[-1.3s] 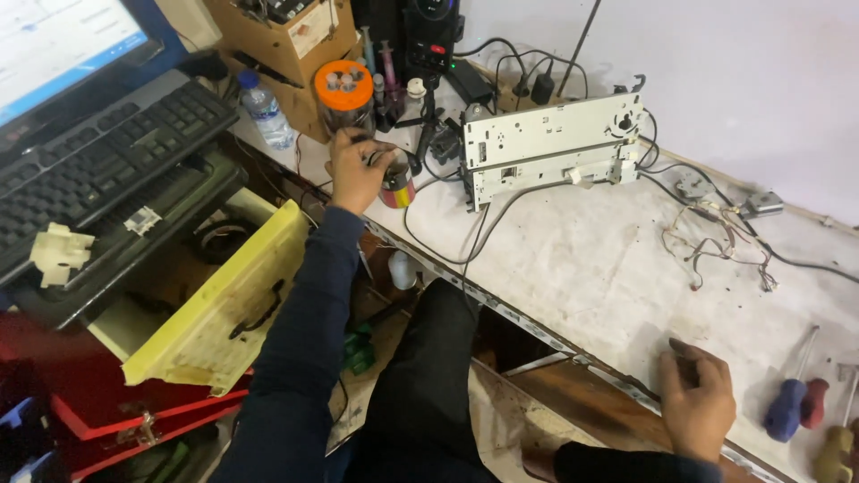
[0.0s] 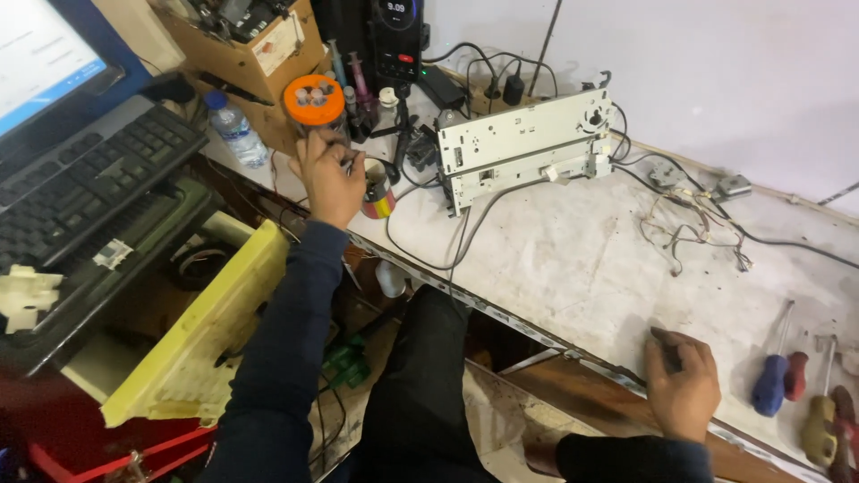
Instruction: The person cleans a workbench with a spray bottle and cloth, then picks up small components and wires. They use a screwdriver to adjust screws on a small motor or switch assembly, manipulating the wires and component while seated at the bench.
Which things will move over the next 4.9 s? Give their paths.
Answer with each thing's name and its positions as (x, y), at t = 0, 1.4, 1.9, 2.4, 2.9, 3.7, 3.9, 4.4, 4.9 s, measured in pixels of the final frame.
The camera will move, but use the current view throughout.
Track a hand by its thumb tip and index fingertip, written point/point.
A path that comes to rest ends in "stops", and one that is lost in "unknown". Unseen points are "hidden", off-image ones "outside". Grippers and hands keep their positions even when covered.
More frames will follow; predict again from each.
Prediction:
small motor assembly with wire harness: (685, 204) (685, 204) (717, 203) (767, 170) (698, 258) (634, 287) stops
left hand: (361, 156)/(353, 163) (692, 170)/(709, 145) (715, 220)/(717, 221) (855, 150)/(858, 164) (827, 196)/(822, 212) (661, 378)/(683, 365) (661, 399)/(697, 380) (559, 350)/(581, 320) (611, 297)/(620, 260)
right hand: (653, 345)/(659, 334) (735, 347)/(754, 329) outside outside outside (547, 429)/(546, 420) (553, 451)/(554, 451) outside (742, 383)/(793, 402)

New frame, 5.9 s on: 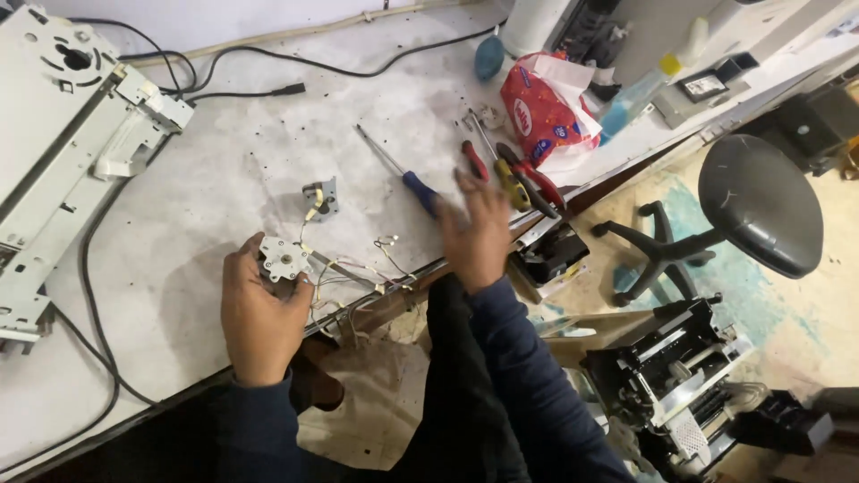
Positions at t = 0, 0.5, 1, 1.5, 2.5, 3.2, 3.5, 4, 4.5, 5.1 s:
yellow-handled screwdriver: (501, 168) (501, 168) (490, 162) (534, 182) (386, 261) (376, 249) (379, 247) (398, 243) (380, 250) (407, 254)
left hand: (297, 282)/(259, 241) (301, 281)/(265, 238) (301, 281)/(267, 244) (303, 281)/(267, 241) (299, 283)/(269, 242) (300, 286)/(276, 241) (307, 272)/(276, 242) (299, 273)/(286, 264) stops
right hand: (440, 197)/(458, 178) (503, 193)/(523, 170) (487, 192)/(506, 164) (542, 192)/(552, 182) (388, 278)/(423, 260) (394, 250)/(407, 230) (397, 242)/(403, 229) (419, 246)/(420, 229) (415, 268)/(394, 244) (394, 263)/(387, 245)

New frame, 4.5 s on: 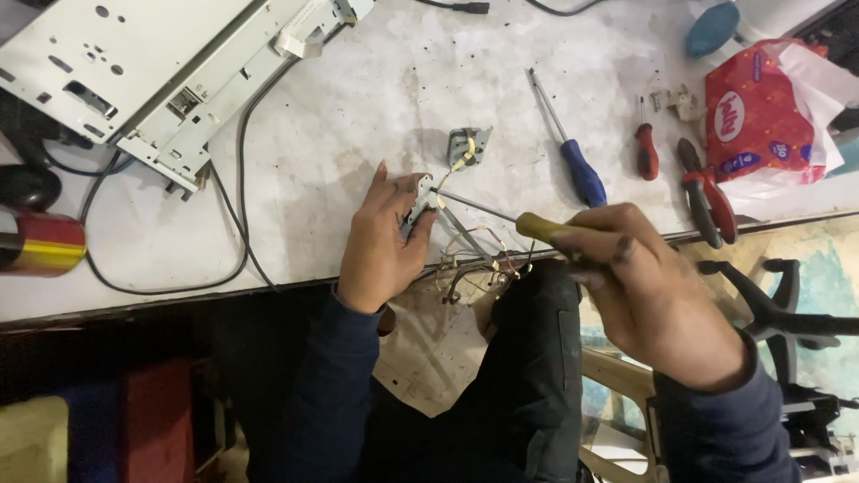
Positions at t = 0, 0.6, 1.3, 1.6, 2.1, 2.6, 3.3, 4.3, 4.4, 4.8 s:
small motor assembly with wire harness: (427, 197) (429, 195) (423, 197) (411, 190) stops
yellow-handled screwdriver: (530, 224) (534, 231) (537, 244) (534, 213) (534, 209) (535, 209) (536, 212) stops
left hand: (432, 213)/(425, 202) (426, 215)/(427, 196) (424, 209)/(418, 174) (418, 195)/(408, 163) (414, 192)/(403, 158) (417, 193)/(407, 156) stops
right hand: (583, 264)/(574, 230) (547, 246)/(535, 221) (533, 253)/(555, 205) (590, 215)/(593, 196) (599, 215)/(593, 190) (593, 210)/(592, 189) (606, 217)/(589, 205) (600, 225)/(595, 206) stops

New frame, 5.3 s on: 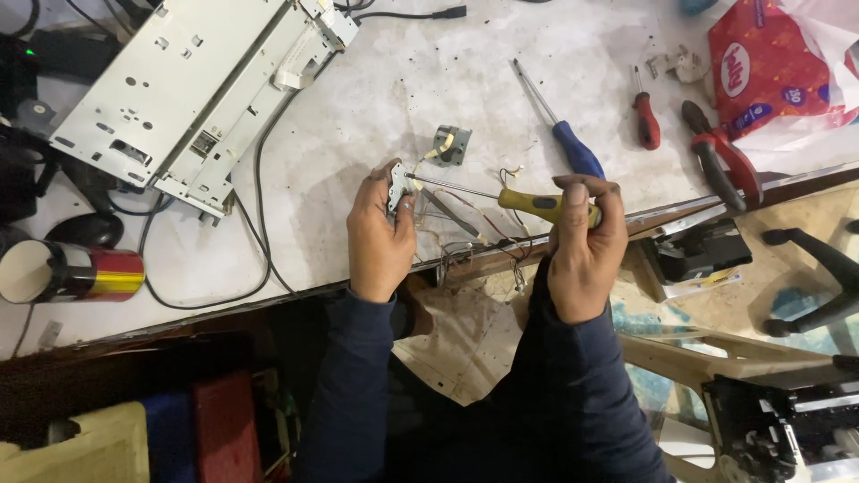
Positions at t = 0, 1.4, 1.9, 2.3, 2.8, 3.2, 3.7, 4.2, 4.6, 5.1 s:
small motor assembly with wire harness: (401, 186) (401, 187) (405, 187) (406, 188) (412, 193) (413, 195) (413, 196) (416, 195) (419, 194) (407, 188)
yellow-handled screwdriver: (511, 199) (522, 196) (544, 193) (537, 194) (531, 200) (520, 234) (520, 232) (497, 243) (507, 237) (506, 240)
left hand: (407, 193)/(395, 160) (408, 193)/(395, 167) (404, 197)/(392, 157) (407, 202)/(372, 136) (394, 180)/(399, 150) (399, 181)/(403, 166) (401, 180)/(405, 175) (405, 183)/(410, 177) (401, 172)/(405, 169) (403, 90)/(405, 90)
right hand: (577, 192)/(563, 184) (573, 212)/(587, 195) (600, 209)/(606, 189) (592, 211)/(598, 191) (585, 218)/(593, 197) (571, 251)/(589, 233) (569, 252)/(585, 236) (531, 262)/(530, 246) (539, 262)/(551, 238) (536, 265)/(550, 239)

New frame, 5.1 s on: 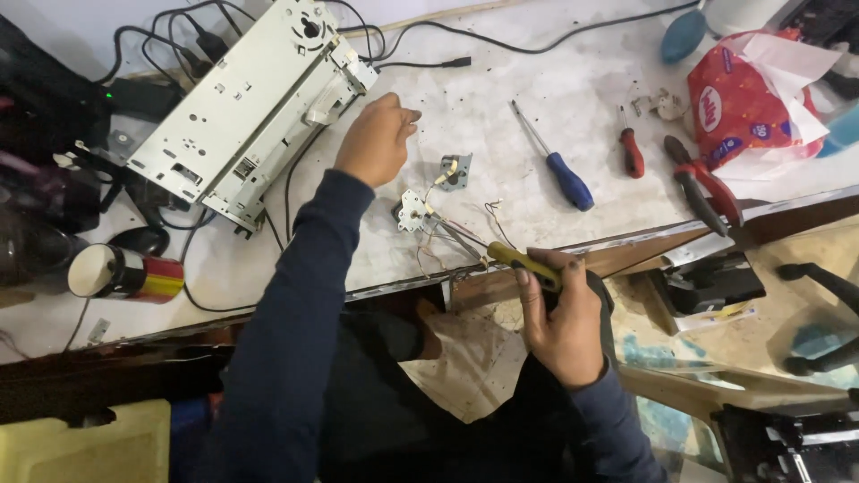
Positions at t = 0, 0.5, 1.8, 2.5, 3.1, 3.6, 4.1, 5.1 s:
small motor assembly with wire harness: (416, 211) (413, 210) (411, 212) (394, 198) (392, 190) stops
yellow-handled screwdriver: (498, 251) (501, 252) (485, 239) (473, 214) (467, 207) (465, 188) stops
left hand: (415, 126)/(416, 126) (417, 196)/(398, 206) (407, 203)/(393, 221) (387, 190)/(388, 200) (378, 186)/(383, 195) (373, 186)/(378, 196) (375, 186)/(378, 193) (373, 194)/(367, 211)
right hand: (524, 273)/(538, 251) (539, 275)/(540, 253) (506, 262)/(503, 246) (510, 214)/(520, 192) (507, 213)/(515, 188) (499, 185)/(507, 158) (505, 191)/(505, 158) (502, 175)/(513, 176)

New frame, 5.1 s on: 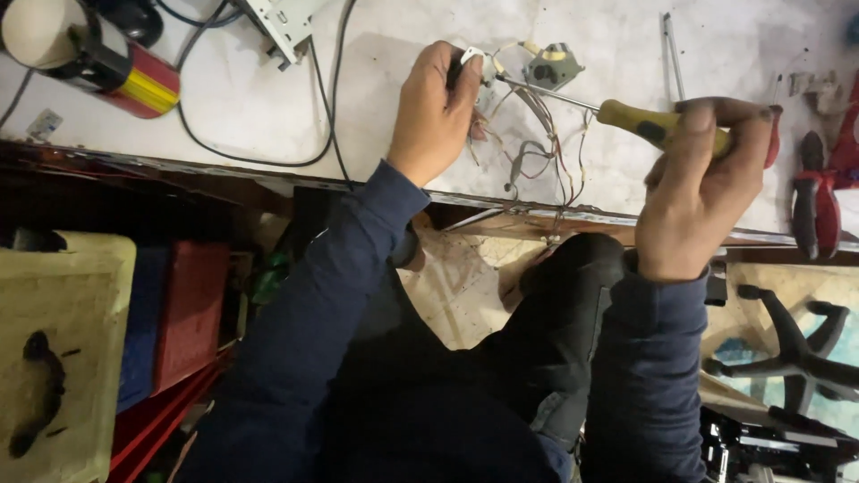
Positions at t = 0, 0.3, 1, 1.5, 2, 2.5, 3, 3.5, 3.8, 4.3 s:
yellow-handled screwdriver: (615, 114) (616, 108) (620, 111) (622, 105) (656, 95) (636, 95) (616, 101) (616, 101) (616, 101) hidden
left hand: (481, 71)/(462, 92) (480, 66)/(465, 87) (480, 63)/(471, 84) (481, 61)/(470, 85) (479, 60)/(467, 86) (488, 69)/(475, 85) (486, 71)/(478, 82) (486, 70)/(474, 83) stops
right hand: (706, 111)/(694, 117) (702, 117)/(706, 102) (706, 107)/(706, 101) (693, 125)/(717, 102) (733, 133)/(763, 105) (648, 138)/(673, 131) (537, 95)/(548, 89) (508, 86)/(525, 89) (508, 83)/(530, 88) outside/(598, 7)

